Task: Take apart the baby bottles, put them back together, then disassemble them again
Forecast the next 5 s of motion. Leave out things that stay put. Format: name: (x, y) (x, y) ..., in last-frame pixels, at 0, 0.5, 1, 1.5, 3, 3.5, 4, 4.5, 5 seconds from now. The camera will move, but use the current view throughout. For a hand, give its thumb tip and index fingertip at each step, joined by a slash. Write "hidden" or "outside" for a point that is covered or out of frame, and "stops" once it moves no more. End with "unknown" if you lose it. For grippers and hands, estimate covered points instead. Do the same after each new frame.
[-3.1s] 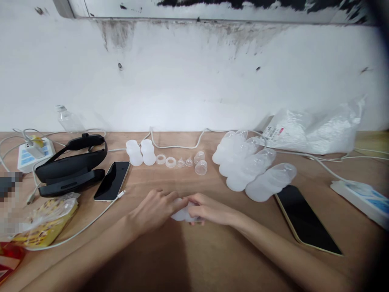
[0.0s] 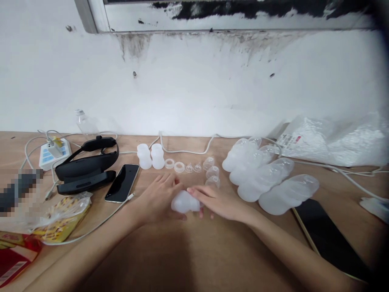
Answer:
frosted baby bottle body: (181, 203) (154, 197) (147, 180) (142, 166) (141, 169) stops
frosted baby bottle body: (255, 186) (255, 186) (255, 186) (255, 186) (255, 186) (256, 189) (204, 214) (194, 217) (199, 232)
clear dome bottle cap: (284, 167) (284, 167) (284, 167) (284, 167) (284, 167) (266, 188) (241, 217) (221, 217) (235, 206)
translucent screw ring: (194, 203) (196, 185) (189, 197) (190, 198) (180, 176) stops
translucent screw ring: hidden hidden hidden hidden hidden hidden (221, 213) (209, 215) (187, 206)
clear silicone nipple: hidden hidden (191, 196) (192, 196) (190, 175) stops
left hand: (181, 217)/(184, 192) (158, 203)/(162, 185) unknown
right hand: (190, 190)/(186, 196) (200, 191)/(187, 187) (190, 205)/(183, 192) (192, 199)/(187, 197) (194, 177)/(193, 166) (260, 180)/(270, 170) (228, 218)/(219, 203) (214, 226)/(203, 208) (207, 253)/(199, 235)

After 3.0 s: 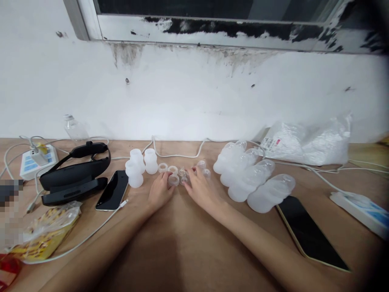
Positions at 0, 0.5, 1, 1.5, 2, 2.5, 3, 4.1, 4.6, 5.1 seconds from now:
frosted baby bottle body: (243, 187) (243, 189) (198, 216) (189, 220) (194, 235) (147, 207) (166, 209) (174, 218) (173, 220) (155, 186)
clear dome bottle cap: (266, 168) (250, 188) (229, 214) (212, 217) (224, 205) (235, 195) hidden (212, 167) stops
translucent screw ring: hidden hidden (213, 214) (202, 217) (181, 209) (162, 201) (184, 204) (189, 217) (190, 218) (193, 204)
clear silicone nipple: hidden hidden hidden hidden hidden (171, 198) (194, 203) hidden hidden (197, 205)
left hand: (173, 185)/(174, 175) (174, 184)/(175, 174) (195, 224)/(200, 204) (184, 228)/(190, 210) (181, 231)/(195, 218) (145, 215)/(152, 195) (162, 215)/(174, 192) (167, 226)/(180, 202) (174, 230)/(175, 210) (158, 192)/(155, 183)
right hand: (187, 180)/(186, 170) (247, 181)/(255, 171) (219, 218)/(211, 204) (207, 227)/(197, 210) (201, 254)/(194, 238) (229, 205)/(222, 183) (209, 158)/(207, 156) (183, 209)/(188, 224) (187, 213)/(182, 213) (200, 211)/(185, 199)

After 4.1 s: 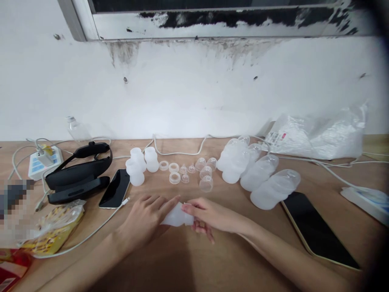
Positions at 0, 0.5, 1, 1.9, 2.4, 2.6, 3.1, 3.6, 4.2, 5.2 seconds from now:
frosted baby bottle body: (173, 215) (171, 217) (155, 184) (149, 172) stops
clear dome bottle cap: (206, 184) (206, 184) (206, 184) (206, 184) (206, 184) (206, 184) hidden hidden (210, 186) (215, 174)
translucent screw ring: (188, 214) (189, 215) (193, 202) (191, 210) (182, 205) (179, 207) (167, 191) hidden hidden (163, 180)
clear silicone nipple: hidden hidden (197, 203) (193, 208) (188, 204) (188, 205) (192, 181) (192, 174) (194, 177) (194, 177)
left hand: (167, 223)/(179, 199) (174, 227)/(175, 207) (159, 190)/(155, 181) (160, 195)/(158, 188) (176, 210)/(175, 194) (184, 215)/(186, 202) (164, 197)/(169, 193) unknown
right hand: (182, 206)/(188, 221) (185, 211)/(181, 211) (200, 208)/(185, 197) (192, 211)/(191, 209) (188, 207)/(186, 202) (186, 209)/(182, 202) (194, 184)/(189, 179) (196, 176)/(194, 177) (214, 186)/(210, 180) (236, 161)/(241, 149)

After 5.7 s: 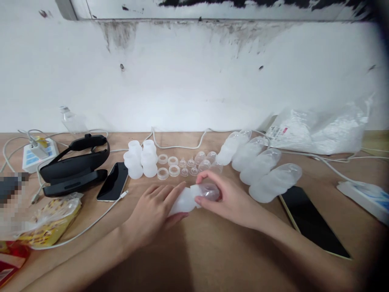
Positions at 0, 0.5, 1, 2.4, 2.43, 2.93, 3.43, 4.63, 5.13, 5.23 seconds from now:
frosted baby bottle body: (181, 201) (181, 205) (180, 204) (150, 205) (150, 205) (152, 209) (150, 207) (172, 205) (154, 219) (144, 221)
clear dome bottle cap: (210, 192) (205, 198) (203, 198) (210, 181) (209, 181) hidden hidden (209, 178) stops
translucent screw ring: (196, 195) (194, 201) (192, 201) (169, 198) (170, 198) (170, 201) (168, 199) (192, 205) (185, 207) (200, 198)
clear silicone nipple: hidden hidden hidden (178, 194) (178, 194) (178, 197) (176, 195) (203, 203) (206, 200) (207, 199)
left hand: (188, 214)/(187, 185) (181, 215)/(187, 192) (179, 213)/(186, 192) (156, 214)/(159, 187) (157, 214)/(159, 187) (157, 218)/(160, 191) (156, 217)/(157, 189) (179, 219)/(181, 195) (158, 227)/(166, 208) (150, 219)/(158, 206)
right hand: (198, 198)/(198, 187) (197, 207)/(187, 193) (195, 206)/(184, 193) (209, 184)/(208, 171) (208, 183)/(208, 170) (170, 164)/(162, 160) (169, 161)/(159, 158) (193, 213)/(184, 193) (193, 210)/(177, 220) (200, 202)/(183, 207)

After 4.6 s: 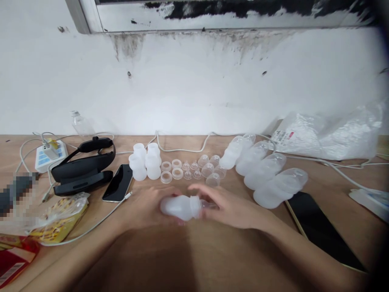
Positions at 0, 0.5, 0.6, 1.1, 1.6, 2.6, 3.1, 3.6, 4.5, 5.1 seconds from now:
frosted baby bottle body: (176, 207) (158, 219) (148, 220) (133, 179) stops
frosted baby bottle body: (273, 192) (273, 192) (273, 192) (273, 192) (273, 192) (273, 192) (273, 192) (243, 198) (190, 209) (168, 224)
clear dome bottle cap: (297, 178) (297, 178) (297, 178) (297, 178) (297, 178) (297, 178) (297, 178) (268, 186) (217, 201) (220, 222)
translucent screw ring: (196, 207) (188, 208) (203, 200) (191, 201) (187, 204) (181, 185) stops
translucent screw ring: hidden hidden hidden hidden hidden hidden hidden hidden (205, 204) (190, 223)
clear silicone nipple: (206, 205) (209, 202) (209, 201) (193, 199) (190, 203) (192, 182) stops
left hand: (182, 221)/(184, 197) (162, 227)/(170, 209) (155, 218)/(162, 207) (138, 184)/(129, 176) (174, 209)/(175, 192) (176, 190)/(180, 185) (177, 192)/(181, 185) (192, 207)/(193, 197) (190, 222)/(190, 200) (166, 232)/(176, 211)
right hand: (196, 215)/(187, 195) (197, 212)/(180, 221) (203, 204)/(186, 208) (195, 208)/(188, 196) (190, 206)/(186, 204) (193, 185)/(189, 177) (219, 175)/(219, 162) unknown

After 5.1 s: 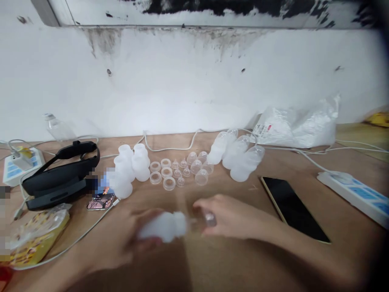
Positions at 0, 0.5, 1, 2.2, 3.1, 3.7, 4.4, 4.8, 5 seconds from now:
frosted baby bottle body: (157, 228) (143, 213) (153, 219) (152, 241) (138, 188) (138, 177) stops
clear dome bottle cap: (208, 218) (222, 183) (216, 180) stops
translucent screw ring: (179, 224) (165, 201) (176, 207) (199, 206) (194, 209) (193, 209) (177, 209) (159, 195) (159, 191)
clear silicone nipple: (191, 222) (175, 196) (186, 202) (205, 207) (197, 207) (196, 207) (182, 201) (193, 184) (190, 178)
left hand: (154, 236)/(165, 213) (145, 221)/(151, 199) (159, 226)/(161, 203) (150, 248)/(156, 222) (150, 209)/(149, 198) (149, 201)/(147, 194) (174, 214)/(175, 207) (153, 199)/(156, 193) (153, 196)/(160, 191)
right hand: (207, 233)/(199, 210) (221, 188)/(217, 173) (211, 186)/(209, 175) (200, 215)/(188, 219) (197, 211)/(189, 204) (196, 210)/(191, 208) (184, 201)/(181, 202) (195, 185)/(193, 182) (194, 183)/(189, 181)

